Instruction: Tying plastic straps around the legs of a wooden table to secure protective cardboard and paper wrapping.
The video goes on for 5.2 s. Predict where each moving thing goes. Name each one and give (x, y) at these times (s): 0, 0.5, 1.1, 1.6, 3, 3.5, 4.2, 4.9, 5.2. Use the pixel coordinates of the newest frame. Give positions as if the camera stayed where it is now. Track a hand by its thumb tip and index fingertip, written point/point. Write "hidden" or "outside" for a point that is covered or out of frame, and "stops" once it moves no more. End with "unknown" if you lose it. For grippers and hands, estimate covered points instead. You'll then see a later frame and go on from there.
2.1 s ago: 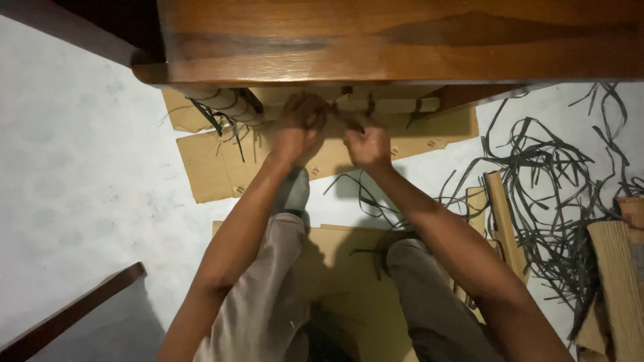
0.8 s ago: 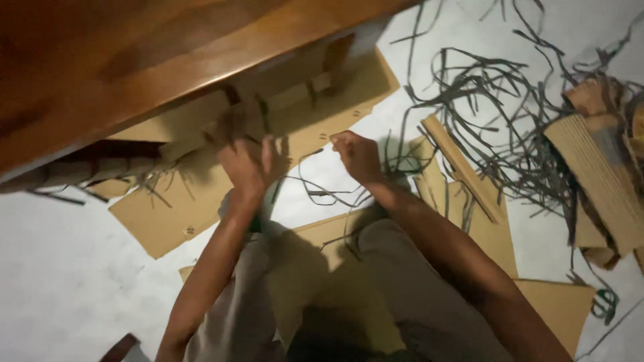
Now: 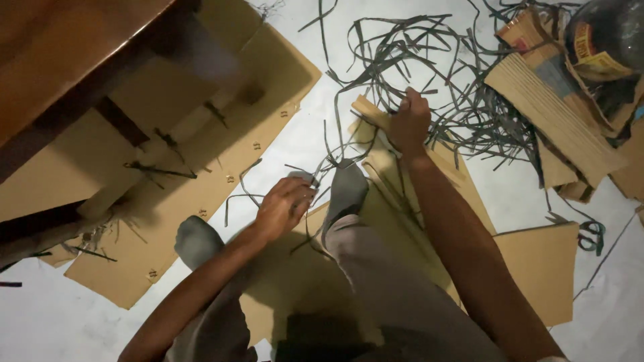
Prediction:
black plastic strap: (404, 96) (402, 100) (324, 123) (257, 187) (220, 195) (217, 186) (180, 207) (155, 171) (160, 174)
left hand: (307, 202)/(313, 192) (300, 202)/(307, 193) (291, 190)/(293, 178) (231, 168)/(252, 164) (186, 165)/(182, 167) (169, 162)/(167, 157) (153, 196)/(143, 181) (169, 194)/(153, 180) (167, 196)/(145, 176)
right hand: (408, 100)/(407, 90) (408, 100)/(408, 101) (322, 141)/(322, 137) (274, 197)/(281, 194) (205, 176)/(202, 180) (215, 173)/(213, 177) (199, 211)/(192, 209) (175, 173)/(173, 168) (192, 181)/(196, 184)

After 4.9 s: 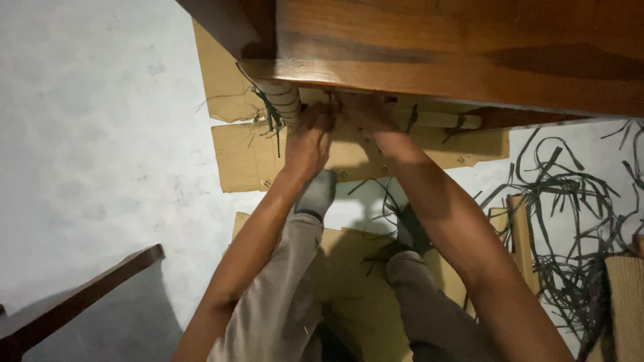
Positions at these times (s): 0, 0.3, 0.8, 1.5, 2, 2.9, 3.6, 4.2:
black plastic strap: (330, 104) (332, 109) (331, 132) (336, 144) (331, 132) (335, 121) stops
left hand: (328, 131)/(330, 111) (327, 132)/(332, 104) (326, 132)/(333, 109) (330, 121)/(336, 111) (326, 131)/(334, 111) (329, 128)/(333, 117) (329, 134)/(329, 125) (318, 113)/(322, 98)
right hand: (336, 117)/(335, 111) (341, 135)/(336, 137) (333, 139)/(325, 142) (337, 144)/(338, 151) (334, 143)/(338, 141) (344, 133)/(344, 123) (343, 128)/(341, 124) (341, 143)/(343, 135)

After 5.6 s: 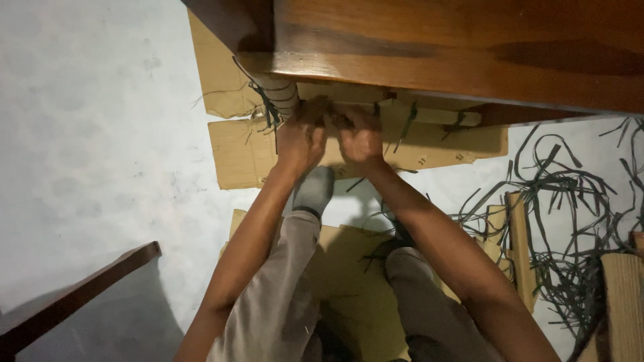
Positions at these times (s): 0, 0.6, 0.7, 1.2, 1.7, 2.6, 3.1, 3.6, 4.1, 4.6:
left hand: (323, 123)/(325, 101) (322, 117)/(326, 104) (322, 117)/(325, 103) (323, 119)/(323, 105) (325, 121)/(324, 103) (318, 120)/(322, 109) (319, 118)/(318, 110) (317, 117)/(316, 105) (297, 122)/(297, 107) (265, 92)/(208, 62)
right hand: (340, 127)/(337, 107) (340, 124)/(336, 110) (341, 124)/(335, 109) (337, 113)/(342, 101) (330, 119)/(333, 105) (333, 118)/(332, 109) (331, 118)/(330, 109) (340, 132)/(338, 124) (372, 138)/(375, 144) (555, 110)/(616, 114)

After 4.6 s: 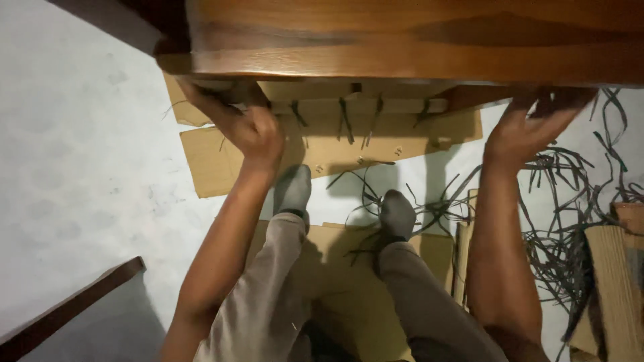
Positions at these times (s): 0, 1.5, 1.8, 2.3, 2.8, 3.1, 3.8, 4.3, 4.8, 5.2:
polished wooden table: (413, 40) (378, 25) (361, 37) (388, 41) stops
black plastic strap: hidden hidden hidden hidden hidden (385, 223) (399, 232) (400, 208) (371, 191) (334, 157)
corrugated paper wrapping piece: (616, 290) (616, 290) (616, 290) (616, 290) (616, 290) (616, 290) (620, 303) outside (471, 183) (392, 160)
left hand: (245, 98)/(187, 72) (171, 2)/outside (187, 20)/outside (360, 142)/(356, 151) (393, 218)/(394, 214) (392, 232)/(390, 232) (397, 237)/(398, 235) (414, 208)/(415, 200) (395, 196)/(388, 166) (350, 145)/(337, 128)
right hand: (530, 95)/(587, 94) (363, 98)/(374, 73) (358, 126)/(375, 97) (411, 152)/(414, 142) (469, 214)/(473, 212) (529, 263)/(533, 262) (561, 283)/(576, 281) (590, 229)/(604, 236) (467, 173)/(450, 175) (382, 160)/(397, 130)

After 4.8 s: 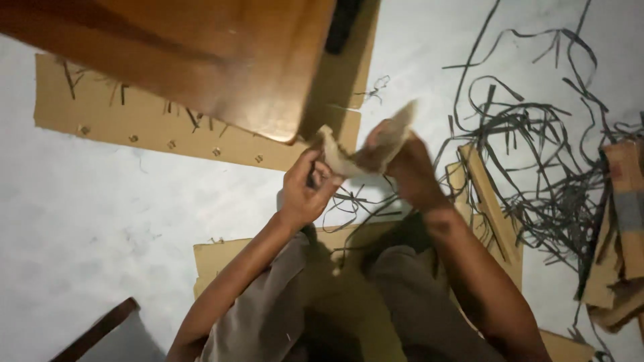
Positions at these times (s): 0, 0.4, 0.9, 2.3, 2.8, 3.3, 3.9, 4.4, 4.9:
black plastic strap: (314, 179) (270, 157) (282, 160) (364, 151) (366, 157) (348, 149) (351, 131) (328, 89) (323, 121)
corrugated paper wrapping piece: (367, 153) (293, 152) (295, 120) (281, 104) (281, 104) (281, 104) (304, 140) (301, 140) (299, 144)
left hand: (338, 178)/(324, 151) (279, 142)/(265, 129) (280, 149)/(277, 147) (343, 138)/(344, 144) (321, 140)/(322, 145) (344, 151)/(348, 154) (304, 108)/(244, 86) (305, 105)/(279, 84) (309, 116)/(287, 97)
right hand: (384, 139)/(374, 145) (305, 150)/(310, 117) (331, 140)/(338, 114) (384, 151)/(379, 163) (401, 163)/(398, 171) (362, 159)/(358, 149) (385, 135)/(384, 137) (335, 75)/(335, 62) (290, 131)/(283, 85)

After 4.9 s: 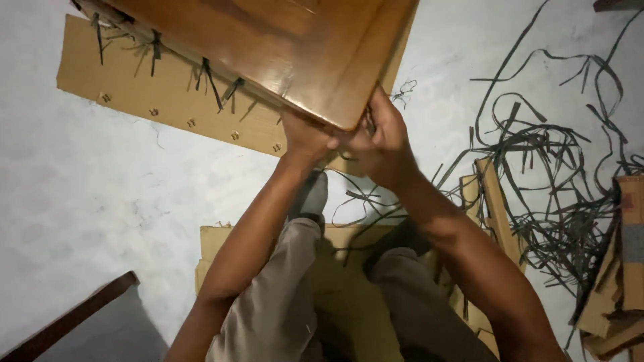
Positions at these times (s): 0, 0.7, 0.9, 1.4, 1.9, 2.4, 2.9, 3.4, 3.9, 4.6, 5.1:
black plastic strap: (368, 123) (309, 116) (292, 114) (280, 130) (379, 107) (359, 144) (360, 136) (368, 125) (355, 129) (345, 129) (341, 124)
corrugated paper wrapping piece: (337, 141) (313, 126) (310, 122) (328, 125) stops
left hand: (350, 116)/(331, 92) (290, 75)/(295, 67) (280, 81)/(284, 74) (300, 119)/(303, 115) (342, 142)/(346, 143) (346, 135)/(347, 128) (346, 126)/(345, 123) (340, 130)/(343, 123) (333, 133)/(337, 128) (344, 141)/(333, 131) (332, 136)/(324, 135)
right hand: (342, 126)/(345, 80) (323, 123)/(332, 94) (320, 126)/(332, 90) (319, 119)/(347, 74) (378, 118)/(372, 117) (367, 141)/(370, 133) (363, 142)/(364, 144) (364, 127)/(377, 118) (363, 135)/(365, 128) (356, 140)/(356, 140) (367, 124)/(372, 125)

